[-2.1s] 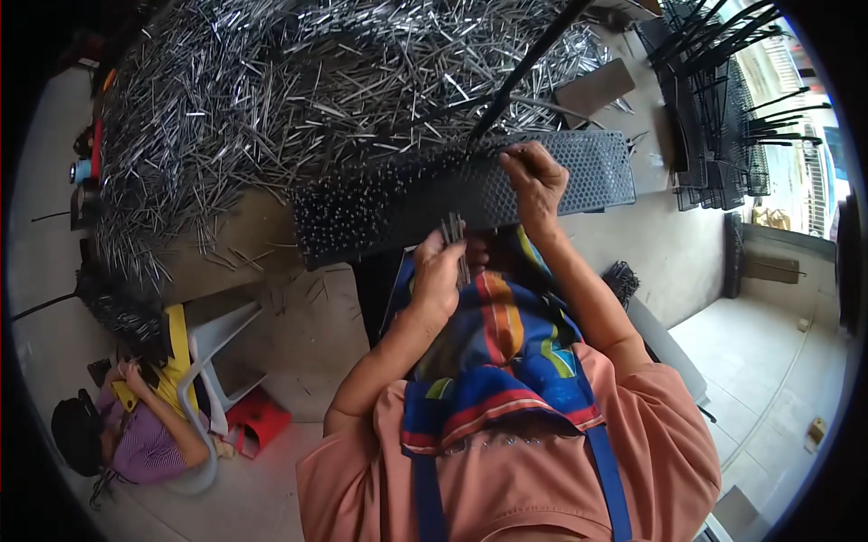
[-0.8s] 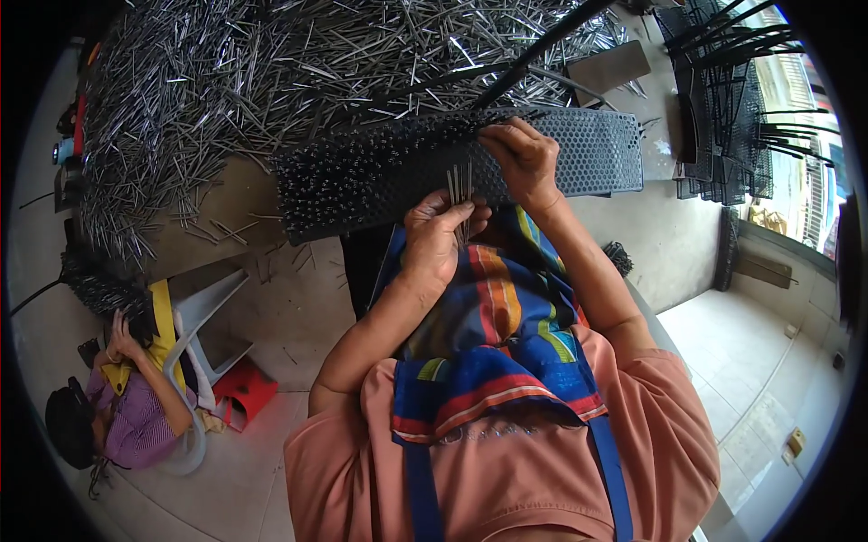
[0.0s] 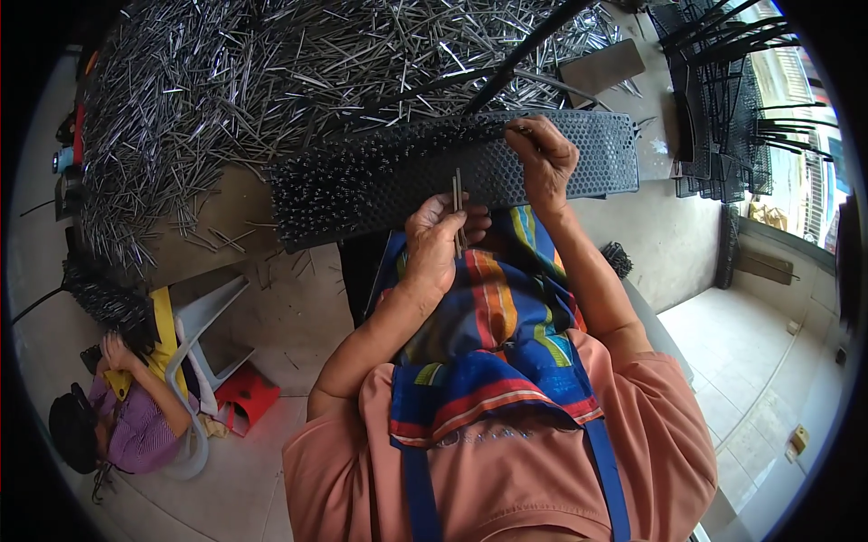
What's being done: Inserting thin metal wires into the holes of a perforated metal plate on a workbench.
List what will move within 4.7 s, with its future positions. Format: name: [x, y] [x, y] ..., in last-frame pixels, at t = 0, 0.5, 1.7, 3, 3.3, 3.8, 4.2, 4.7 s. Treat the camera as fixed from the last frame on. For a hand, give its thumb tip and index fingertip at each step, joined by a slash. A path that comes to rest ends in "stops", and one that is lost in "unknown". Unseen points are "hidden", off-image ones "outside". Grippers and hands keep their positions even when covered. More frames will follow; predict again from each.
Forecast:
left hand: [462, 209]/[469, 195] [469, 202]/[472, 191] [478, 200]/[484, 190] [226, 113]/[231, 76] [230, 159]/[221, 108] [233, 102]/[189, 96] [218, 113]/[193, 90] [240, 89]/[203, 78]
right hand: [509, 137]/[511, 128] [500, 144]/[501, 136] [522, 134]/[519, 118] [517, 167]/[522, 137] [520, 167]/[526, 139] [520, 165]/[527, 138] [519, 163]/[525, 138] [525, 164]/[531, 141]

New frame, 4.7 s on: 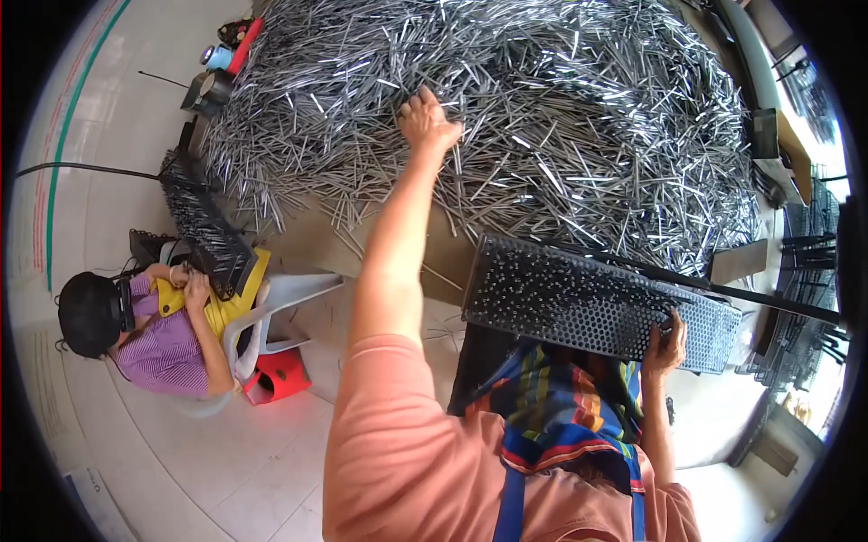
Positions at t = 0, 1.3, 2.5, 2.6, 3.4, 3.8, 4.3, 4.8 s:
thick bundle of thin metal wires: hidden hidden [452, 76] [461, 74] [734, 132] [724, 141] [728, 155] [709, 212]
left hand: [453, 125]/[420, 90] [427, 124]/[403, 82] [463, 64]/[457, 55] [482, 64]/[476, 55] [771, 176]/[764, 144] [743, 158]/[736, 141] [742, 183]/[737, 161] [704, 243]/[713, 225]
right hand: [658, 325]/[672, 309] [654, 327]/[668, 311] [691, 326]/[699, 313] [703, 320]/[708, 309] [737, 171]/[718, 160] [743, 195]/[719, 179] [749, 180]/[723, 166] [734, 184]/[719, 168]

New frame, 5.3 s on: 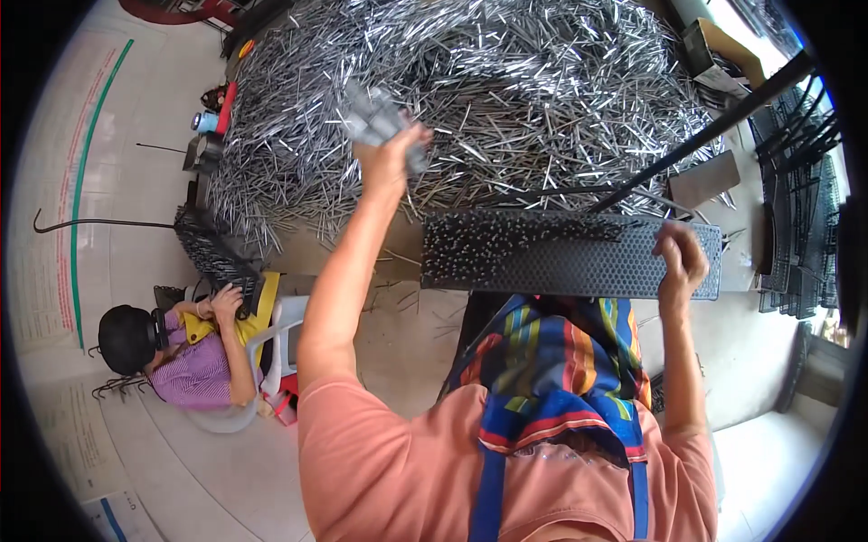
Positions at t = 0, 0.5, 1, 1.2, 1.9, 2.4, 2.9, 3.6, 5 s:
thick bundle of thin metal wires: [382, 129] [350, 228] [515, 338] [528, 355] [532, 360] [564, 317] [532, 313] [549, 313] [534, 306]
left hand: [417, 128]/[398, 111] [372, 219]/[362, 212] [527, 365]/[546, 334] [537, 373]/[552, 355] [551, 364]/[562, 339] [550, 338]/[554, 305] [552, 320]/[555, 305] [560, 332]/[563, 311] [553, 322]/[551, 301]
right hand: [665, 236]/[661, 225] [546, 294]/[546, 287] [497, 303]/[483, 295] [515, 339]/[495, 319] [550, 357]/[530, 320] [551, 353]/[552, 342] [562, 346]/[561, 328] [570, 309]/[573, 314] [574, 259]/[574, 249]

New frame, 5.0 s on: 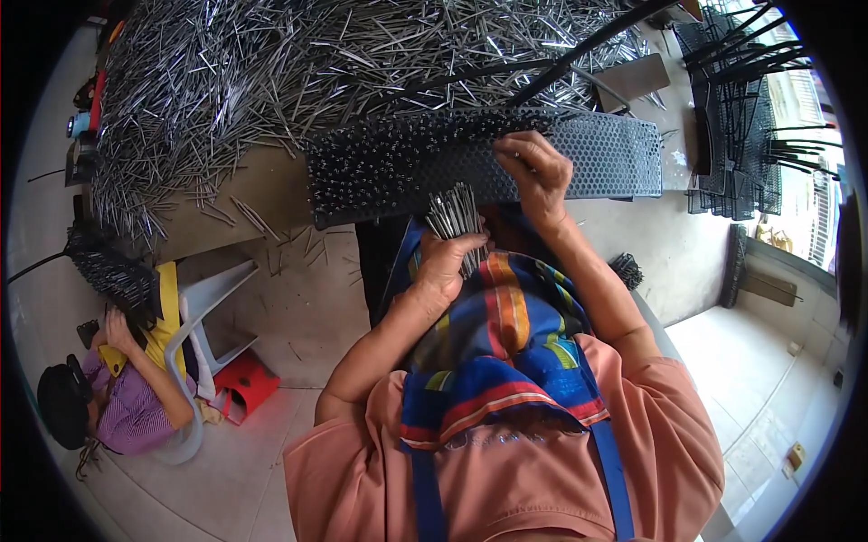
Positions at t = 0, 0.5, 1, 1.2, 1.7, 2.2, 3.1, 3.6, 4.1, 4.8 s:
thick bundle of thin metal wires: [458, 224] [463, 225] [457, 223] [457, 223] [461, 224] [463, 222] [469, 225] [466, 219] [467, 227] [476, 224]
left hand: [486, 238]/[478, 215] [486, 237]/[478, 215] [480, 235]/[477, 222] [479, 236]/[476, 218] [483, 240]/[479, 215] [490, 237]/[485, 212] [492, 236]/[490, 221] [494, 233]/[492, 212] [488, 241]/[485, 224] [497, 240]/[496, 224]
right hand: [502, 160]/[500, 148] [488, 147]/[489, 133] [489, 139]/[490, 127] [486, 139]/[485, 126] [494, 160]/[494, 140] [490, 202]/[495, 206] [508, 144]/[510, 135] [504, 185]/[508, 182] [545, 138]/[549, 135] [534, 136]/[537, 133]

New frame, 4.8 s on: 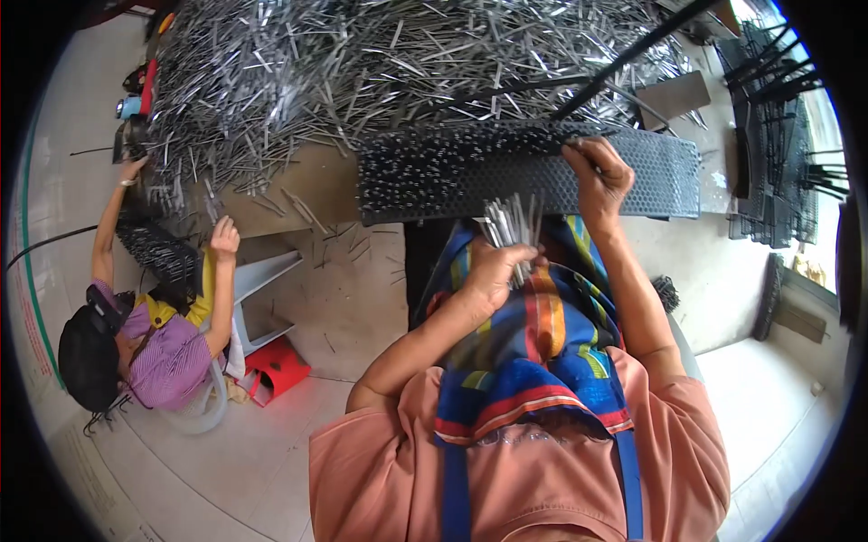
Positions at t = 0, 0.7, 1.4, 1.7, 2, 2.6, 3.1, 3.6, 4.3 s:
thick bundle of thin metal wires: [511, 233] [502, 232] [489, 243] [483, 240] [483, 239] [487, 236] [482, 239] [488, 234] [490, 236]
single thin metal wire: hidden hidden [524, 229] [520, 155] [517, 154] hidden hidden hidden hidden
left hand: [531, 250]/[531, 234] [525, 245]/[526, 234] [514, 255]/[512, 236] [507, 250]/[504, 233] [508, 252]/[505, 233] [513, 250]/[512, 231] stops
right hand: [569, 150]/[572, 146] [555, 150]/[555, 138] [532, 202]/[534, 203] [521, 161]/[523, 155] [517, 159]/[518, 151] [513, 197]/[516, 191] [537, 159]/[541, 153] [526, 158]/[528, 149] [518, 159]/[517, 148]

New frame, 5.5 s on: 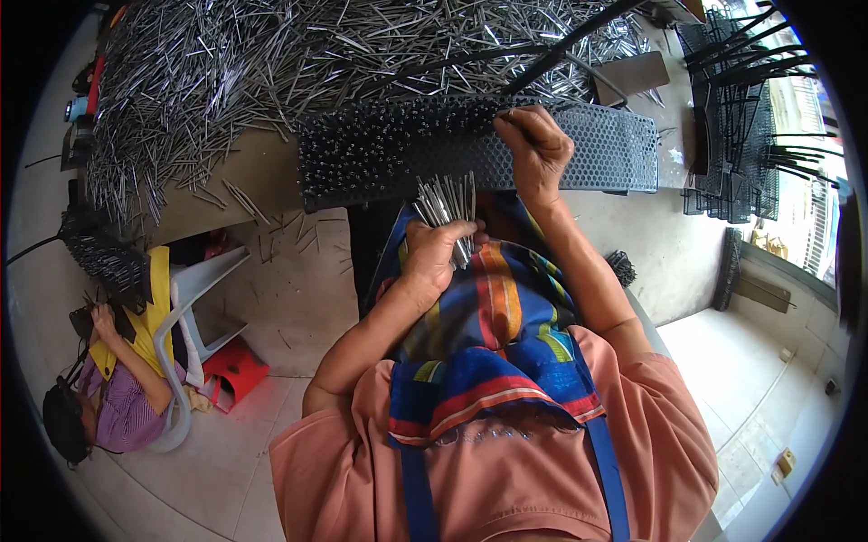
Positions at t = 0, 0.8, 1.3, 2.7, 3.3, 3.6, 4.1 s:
thick bundle of thin metal wires: [449, 215] [447, 209] [442, 217] [447, 222] [430, 226] [432, 224] [430, 209]
single thin metal wire: hidden hidden hidden hidden [465, 209] [468, 134] hidden
left hand: [473, 226]/[472, 214] [472, 221]/[466, 200] [466, 224]/[464, 211] [469, 234]/[470, 217] [457, 234]/[454, 213] [458, 232]/[455, 215] [455, 210]/[453, 201]
right hand: [502, 125]/[503, 119] [499, 136]/[501, 125] [516, 149]/[516, 149] [492, 179]/[494, 167] [472, 180]/[474, 179] [464, 140]/[466, 133] [450, 136]/[450, 126]

